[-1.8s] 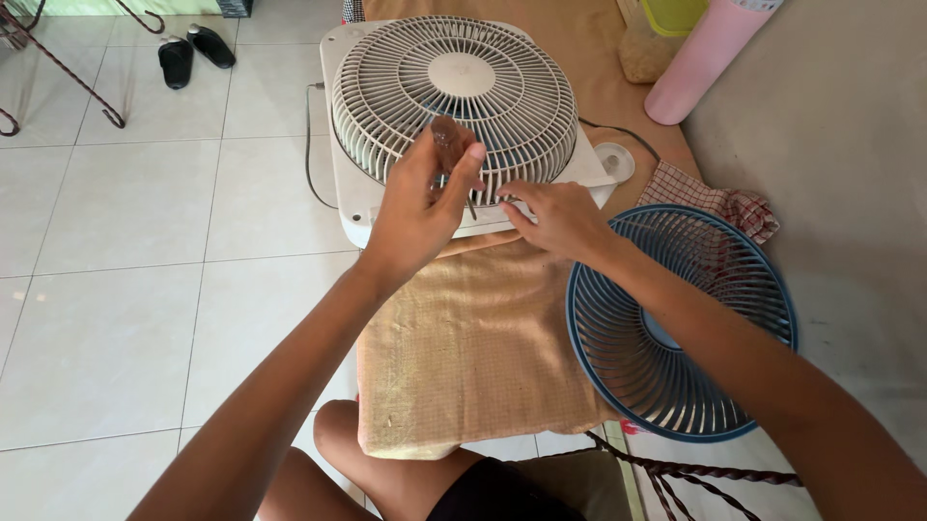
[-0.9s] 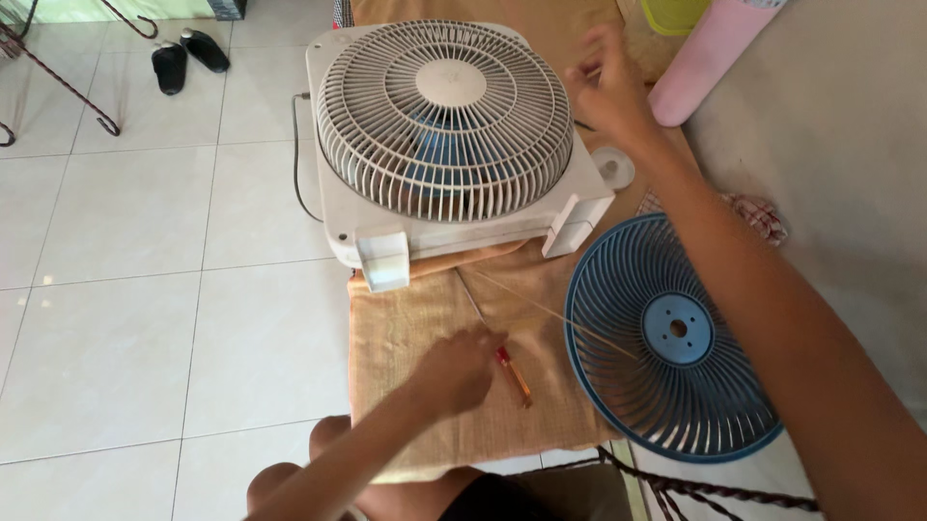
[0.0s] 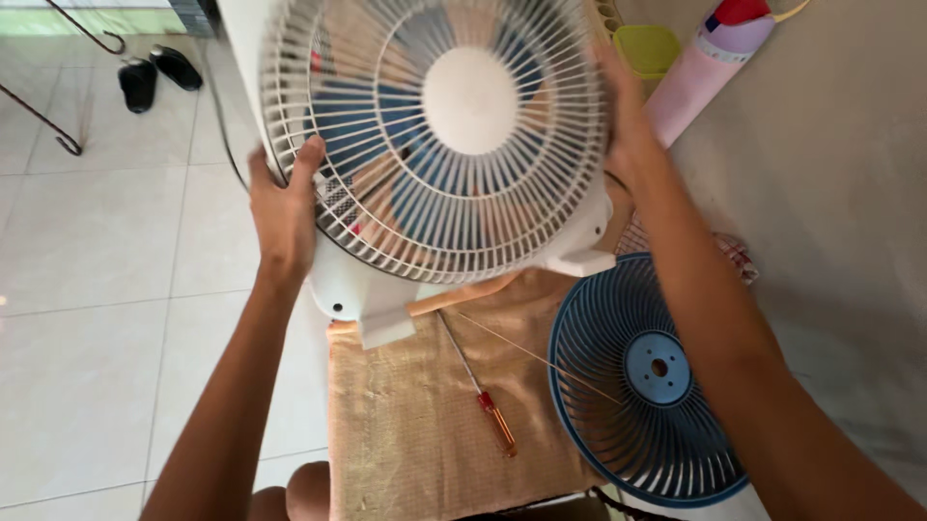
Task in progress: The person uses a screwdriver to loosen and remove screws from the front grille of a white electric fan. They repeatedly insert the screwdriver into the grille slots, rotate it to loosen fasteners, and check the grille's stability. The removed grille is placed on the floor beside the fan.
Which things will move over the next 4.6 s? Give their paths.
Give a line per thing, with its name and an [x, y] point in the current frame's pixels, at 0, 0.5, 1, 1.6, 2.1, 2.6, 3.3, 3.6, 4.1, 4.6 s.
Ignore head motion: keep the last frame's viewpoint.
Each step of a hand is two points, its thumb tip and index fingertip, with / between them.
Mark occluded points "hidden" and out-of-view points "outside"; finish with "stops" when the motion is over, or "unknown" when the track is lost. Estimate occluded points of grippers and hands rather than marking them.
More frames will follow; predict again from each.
white electric box fan: [442, 145] [686, 333] [654, 148] [469, 165] [455, 188] [453, 189] [451, 197] stops
screwdriver with amber and red handle: [484, 397] [484, 397] [484, 397] [484, 397] [484, 397] [484, 397] [484, 397] [479, 408] [470, 187] [492, 187]
left hand: [315, 149]/[289, 145] [371, 213]/[363, 165] [435, 301]/[364, 140] [334, 178]/[289, 127] [332, 179]/[321, 191] [339, 172]/[318, 201] [465, 422]/[485, 416] [489, 416]/[510, 417] [500, 208]/[479, 193] [521, 212]/[504, 193]
right hand: [607, 45]/[567, 56] outside outside [661, 41]/[611, 59] [582, 108]/[551, 130] [564, 129]/[551, 144] [509, 385]/[519, 356] [511, 349]/[518, 336] [534, 307]/[532, 307] [526, 357]/[533, 353]

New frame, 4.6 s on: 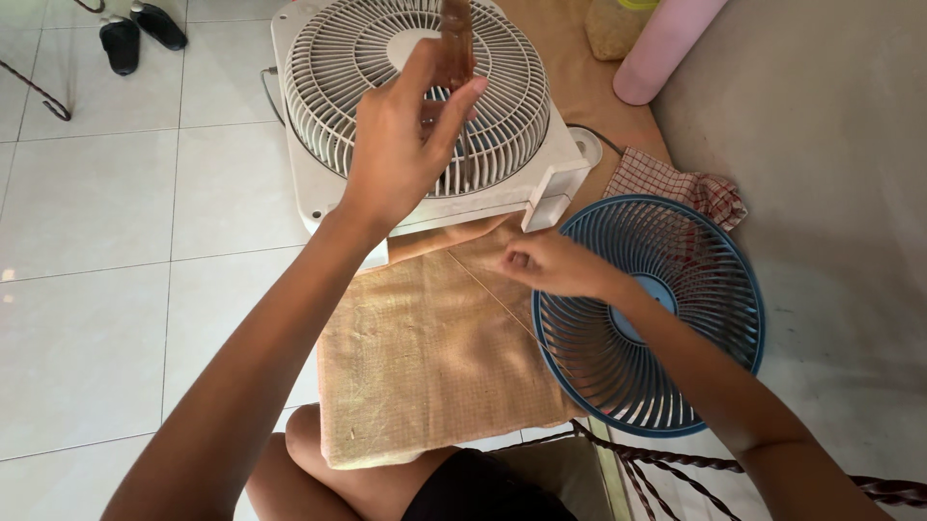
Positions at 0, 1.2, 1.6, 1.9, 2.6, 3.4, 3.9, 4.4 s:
screwdriver with amber and red handle: [456, 84] [458, 86] [462, 75] [455, 54] [464, 53] [468, 52] [479, 53] [480, 52]
thin wooden stick: [510, 313] [510, 313] [510, 313] [507, 312] [591, 214] [576, 168] [581, 146] [573, 117]
left hand: [477, 84]/[459, 66] [478, 81]/[456, 66] [486, 69]/[456, 62] [464, 51]/[447, 22] outside outside [508, 10]/[477, 1] outside
right hand: [502, 270]/[509, 269] [502, 283]/[511, 282] [502, 282]/[510, 281] [496, 303]/[516, 293] [548, 217]/[548, 211] [532, 186]/[525, 174] [530, 177]/[522, 169] [526, 162]/[522, 161]

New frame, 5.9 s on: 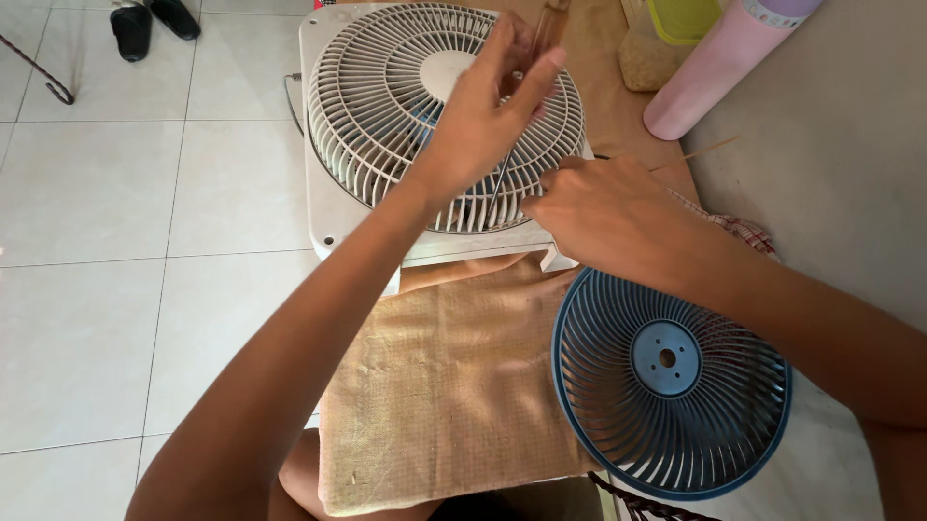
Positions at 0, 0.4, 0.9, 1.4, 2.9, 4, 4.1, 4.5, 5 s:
screwdriver with amber and red handle: [530, 87] [535, 86] [527, 85] [506, 83] [506, 94] [506, 97] stops
thin wooden stick: [620, 179] [618, 177] [619, 209] [583, 276] [573, 292] [544, 324] [545, 326] [531, 327] [524, 324]
left hand: [554, 46]/[557, 51] [550, 48]/[565, 56] [560, 59]/[550, 58] [539, 40]/[536, 60] [543, 69]/[517, 66] [530, 73]/[515, 78] [537, 78]/[509, 77] [515, 64]/[525, 76] [515, 63]/[525, 73]
right hand: [571, 223]/[553, 211] [565, 214]/[565, 215] [547, 251]/[545, 224] [561, 276]/[546, 252] [523, 268]/[519, 249] [488, 263]/[496, 266] [489, 267]/[497, 265] [485, 266]/[489, 265] [483, 264]/[484, 265]

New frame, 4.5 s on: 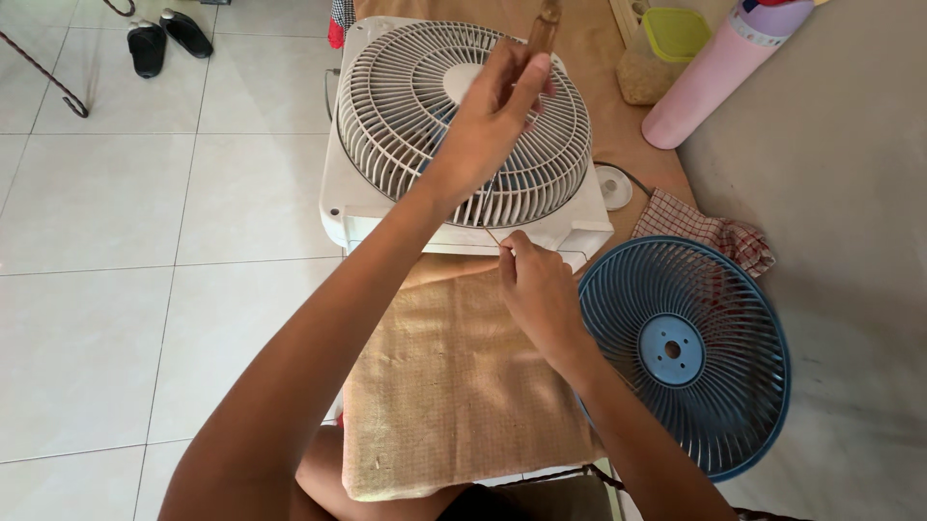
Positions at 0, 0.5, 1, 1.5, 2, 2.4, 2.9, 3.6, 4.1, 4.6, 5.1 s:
screwdriver with amber and red handle: [523, 93] [522, 94] [518, 101] [512, 108] [531, 118] [522, 111] [525, 112] [526, 109] [528, 112] [531, 114] [536, 123]
thin wooden stick: [547, 308] [540, 308] [531, 312] [527, 314] [520, 314] [517, 315] [514, 314] [515, 317] [505, 319] [496, 321] [496, 323]
left hand: [539, 62]/[545, 75] [538, 62]/[544, 72] [525, 63]/[544, 79] [553, 76]/[520, 72] [570, 96]/[550, 95] [535, 76]/[550, 85] [557, 84]/[547, 78] [558, 77]/[559, 93] [551, 82]/[550, 106] [566, 92]/[549, 108] [586, 107]/[543, 104]
right hand: [504, 251]/[507, 251] [501, 252]/[501, 254] [499, 250]/[500, 252] [497, 255]/[496, 257] [494, 256]/[492, 257] [493, 257]/[488, 257] [492, 255]/[486, 256] [494, 254]/[491, 256] [489, 255]/[489, 259] [486, 253]/[486, 260] [485, 252]/[481, 260]

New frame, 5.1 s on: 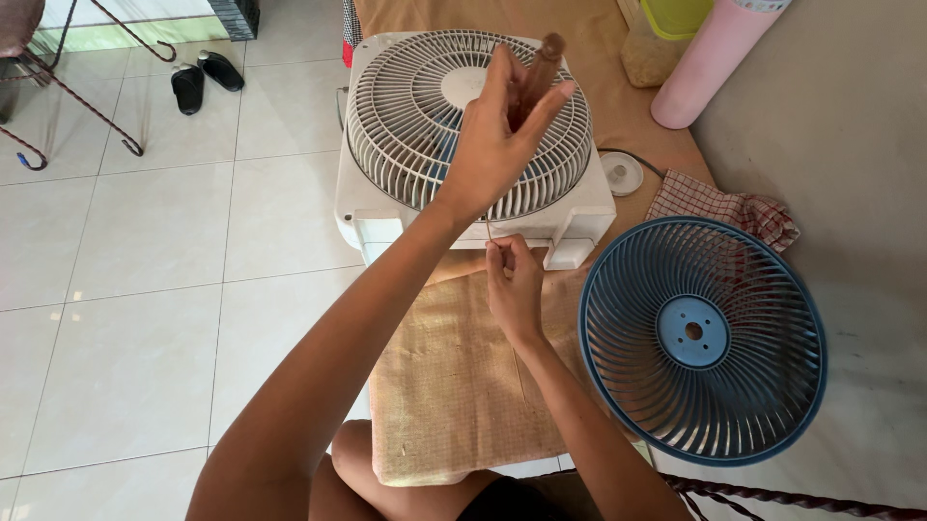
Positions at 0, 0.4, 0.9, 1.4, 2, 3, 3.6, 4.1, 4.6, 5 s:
screwdriver with amber and red handle: [523, 110] [513, 105] [509, 107] [492, 375] [497, 379] [497, 379] [497, 379] [489, 380] [525, 369] [731, 177]
thin wooden stick: [507, 313] [506, 313] [507, 312] [520, 304] [534, 317] [548, 312] [554, 316] [561, 326] stops
left hand: [565, 88]/[524, 90] [528, 73]/[538, 93] [537, 84]/[531, 98] [513, 418]/[523, 402] [494, 245]/[480, 223] [479, 217]/[486, 185] [473, 209]/[485, 169] [474, 210]/[482, 178] [480, 209]/[484, 176] [480, 217]/[483, 181]
right hand: [490, 243]/[487, 252] [489, 244]/[485, 253] [488, 246]/[484, 256] [494, 254]/[490, 258] [494, 251]/[490, 255] [494, 250]/[489, 255] [502, 275]/[499, 279] [451, 366]/[470, 351] [531, 389]/[534, 376] [814, 117]/[797, 141]

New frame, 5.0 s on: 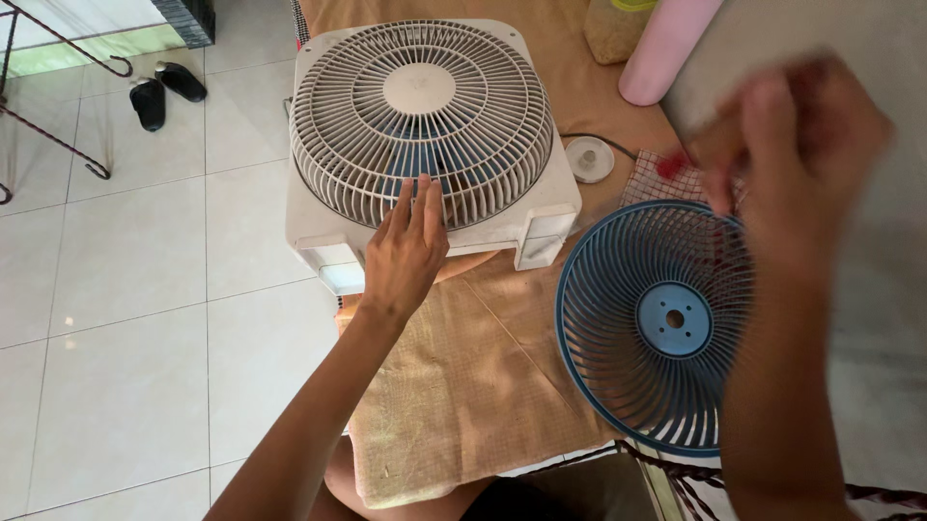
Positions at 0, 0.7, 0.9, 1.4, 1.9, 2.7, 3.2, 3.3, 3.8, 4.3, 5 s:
screwdriver with amber and red handle: [672, 165] [449, 128] [451, 119] [448, 109] [440, 111] [435, 104] [436, 103] [433, 103] [425, 103] [425, 98] [414, 107]
right hand: [749, 97]/[736, 122] [429, 81]/[451, 79] [433, 62]/[446, 64] [427, 44]/[445, 44] [419, 47]/[435, 52] [408, 38]/[433, 47] [408, 35]/[432, 50] [407, 37]/[433, 49] [399, 38]/[416, 33] [402, 27]/[420, 24] [365, 41]/[400, 41]

